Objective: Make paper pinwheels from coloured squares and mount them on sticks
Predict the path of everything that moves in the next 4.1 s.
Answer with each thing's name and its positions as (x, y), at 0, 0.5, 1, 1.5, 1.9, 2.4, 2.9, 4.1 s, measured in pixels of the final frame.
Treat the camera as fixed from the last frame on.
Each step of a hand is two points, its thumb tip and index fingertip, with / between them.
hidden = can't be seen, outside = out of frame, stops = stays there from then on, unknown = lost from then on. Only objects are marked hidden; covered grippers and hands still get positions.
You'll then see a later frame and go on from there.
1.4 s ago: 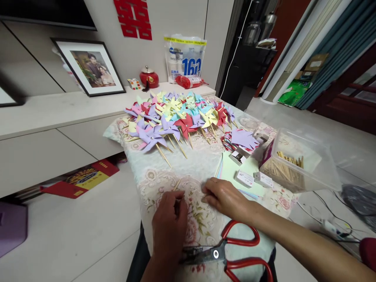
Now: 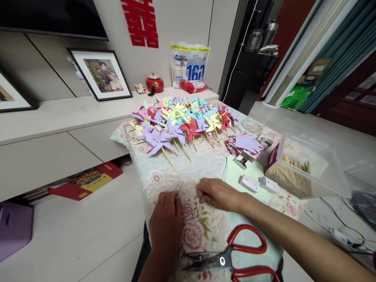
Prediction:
wooden stick: (180, 190) (194, 179) (207, 171) (205, 170) (206, 177) (210, 175) (210, 175) (205, 183)
purple paper square: (248, 143) (248, 143) (248, 143) (248, 143) (248, 143) (243, 140) (246, 141) (211, 158)
left hand: (176, 198)/(180, 197) (195, 180)/(197, 179) (202, 173)/(206, 176) (200, 173)/(204, 174) (201, 180)/(205, 178) (204, 175)/(205, 181) (202, 175)/(205, 181) (203, 164)/(195, 159)
right hand: (204, 200)/(201, 199) (220, 201)/(219, 205) (266, 127)/(266, 128) (258, 125)/(260, 123) (252, 147)/(247, 143) (251, 150)/(245, 146) (256, 134)/(251, 137) (218, 157)/(218, 150)

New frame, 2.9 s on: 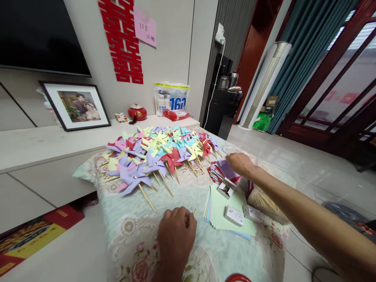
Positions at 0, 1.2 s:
wooden stick: (193, 213) (188, 226)
purple paper square: (227, 168) (193, 193)
left hand: (185, 214)/(189, 222) (186, 202)/(176, 195)
right hand: (234, 162)/(230, 164) (200, 192)/(200, 183)

